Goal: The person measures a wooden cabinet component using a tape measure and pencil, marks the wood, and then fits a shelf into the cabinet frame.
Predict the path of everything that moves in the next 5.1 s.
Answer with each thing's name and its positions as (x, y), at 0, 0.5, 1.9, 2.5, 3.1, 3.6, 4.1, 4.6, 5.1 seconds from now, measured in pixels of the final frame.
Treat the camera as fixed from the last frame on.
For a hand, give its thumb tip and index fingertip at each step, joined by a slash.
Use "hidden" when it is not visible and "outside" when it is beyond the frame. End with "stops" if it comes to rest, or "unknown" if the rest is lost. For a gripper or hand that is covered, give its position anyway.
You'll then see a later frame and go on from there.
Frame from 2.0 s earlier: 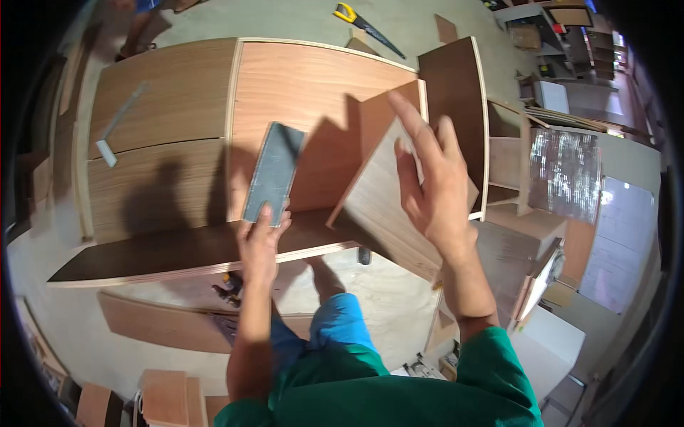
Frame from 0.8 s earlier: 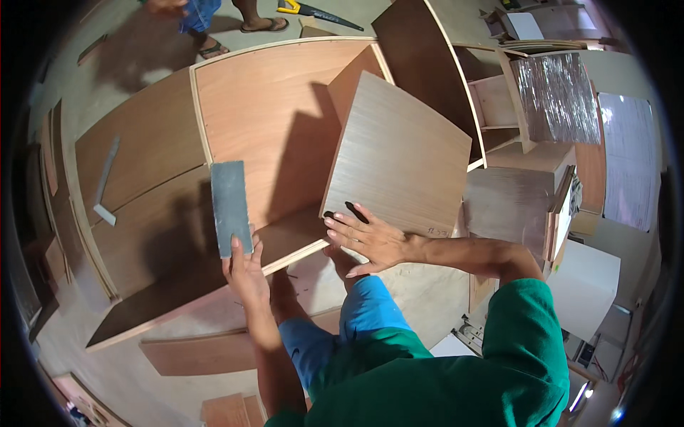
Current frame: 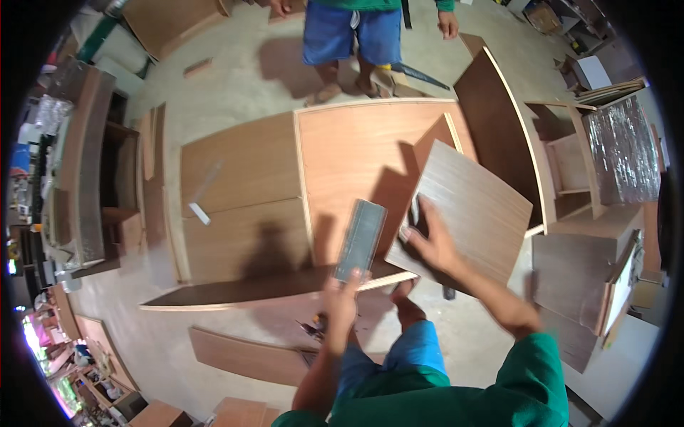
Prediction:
gray rectangular sanding block: (360, 241) (387, 238) (412, 145) (412, 127) (408, 131) (380, 211) (392, 183) (392, 193) (419, 127)
wood-grain laminated shelf panel: (465, 213) (477, 221) hidden hidden (438, 207) (441, 212) (438, 217) (444, 208) (444, 203)
left hand: (356, 273)/(358, 270) (356, 239)/(385, 239) (419, 168)/(412, 151) (419, 161)/(412, 151) (417, 166)/(410, 154) (388, 230)/(383, 209) (397, 210)/(393, 192) (394, 218)/(389, 198) (416, 171)/(412, 157)
right hand: (407, 233)/(424, 196) (392, 219)/(405, 191) unknown

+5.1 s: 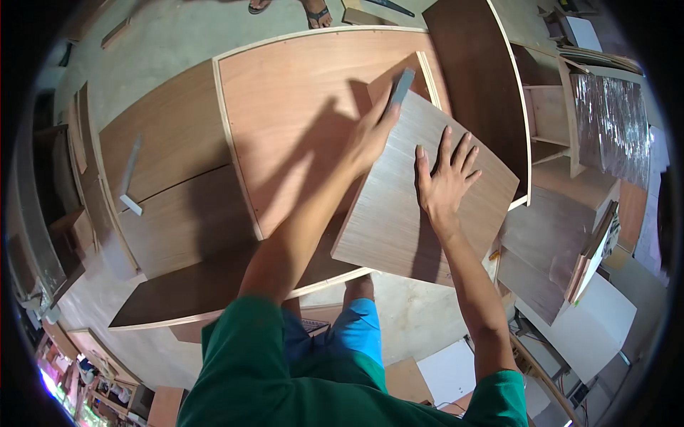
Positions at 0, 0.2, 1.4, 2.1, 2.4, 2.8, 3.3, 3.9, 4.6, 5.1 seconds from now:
gray rectangular sanding block: (399, 93) (354, 201) (198, 182) (193, 200) (189, 206) (193, 198) (194, 232) (221, 212) stops
wood-grain laminated shelf panel: (422, 192) (430, 192) (426, 208) (382, 215) (389, 229) (385, 212) (400, 184) (450, 199) (237, 274) (273, 206)
left hand: (385, 150)/(379, 122) (355, 216)/(353, 181) (197, 195)/(188, 181) (197, 212)/(179, 200) (198, 217)/(182, 203) (201, 214)/(181, 199) (224, 222)/(198, 217) (392, 230)/(369, 220) (184, 341)/(201, 298) (283, 260)/(266, 242)
right hand: (417, 150)/(450, 129) (422, 156)/(454, 134) (402, 132)/(397, 104) (321, 279)/(330, 252) (307, 247)/(327, 263) (316, 228)/(334, 248) (465, 141)/(473, 134) (565, 143)/(553, 136) (225, 333)/(173, 289) (247, 223)/(213, 184)

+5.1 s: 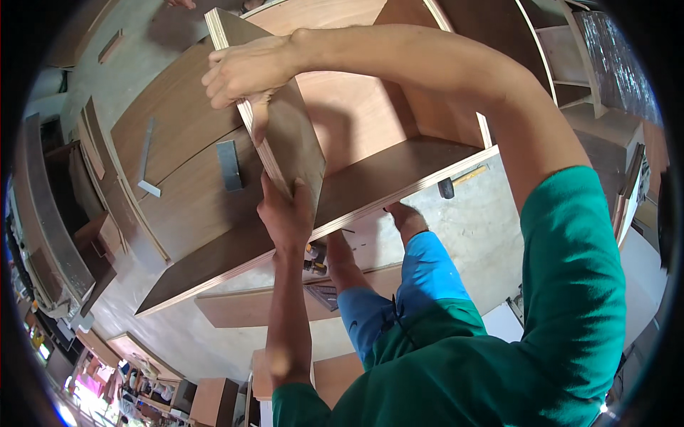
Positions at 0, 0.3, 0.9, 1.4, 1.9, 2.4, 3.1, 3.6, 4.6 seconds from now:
wood-grain laminated shelf panel: (278, 123) (271, 118) (313, 88) (293, 111) (308, 126) (294, 118) (292, 103) (284, 121) (284, 121)
left hand: (295, 183)/(274, 166) (255, 178)/(245, 163) (277, 119)/(287, 122) (274, 140)/(301, 135) (290, 144)/(309, 137) (296, 153)/(309, 149) (314, 210)/(288, 197) (316, 216)/(307, 214) (324, 218)/(310, 210)
right hand: (248, 136)/(207, 96) (286, 42)/(321, 15) (309, 107)/(324, 89) (289, 151)/(299, 138) (300, 150)/(310, 139) (304, 150)/(314, 137) (319, 168)/(332, 136) (468, 228)/(470, 226) (436, 156)/(441, 156)

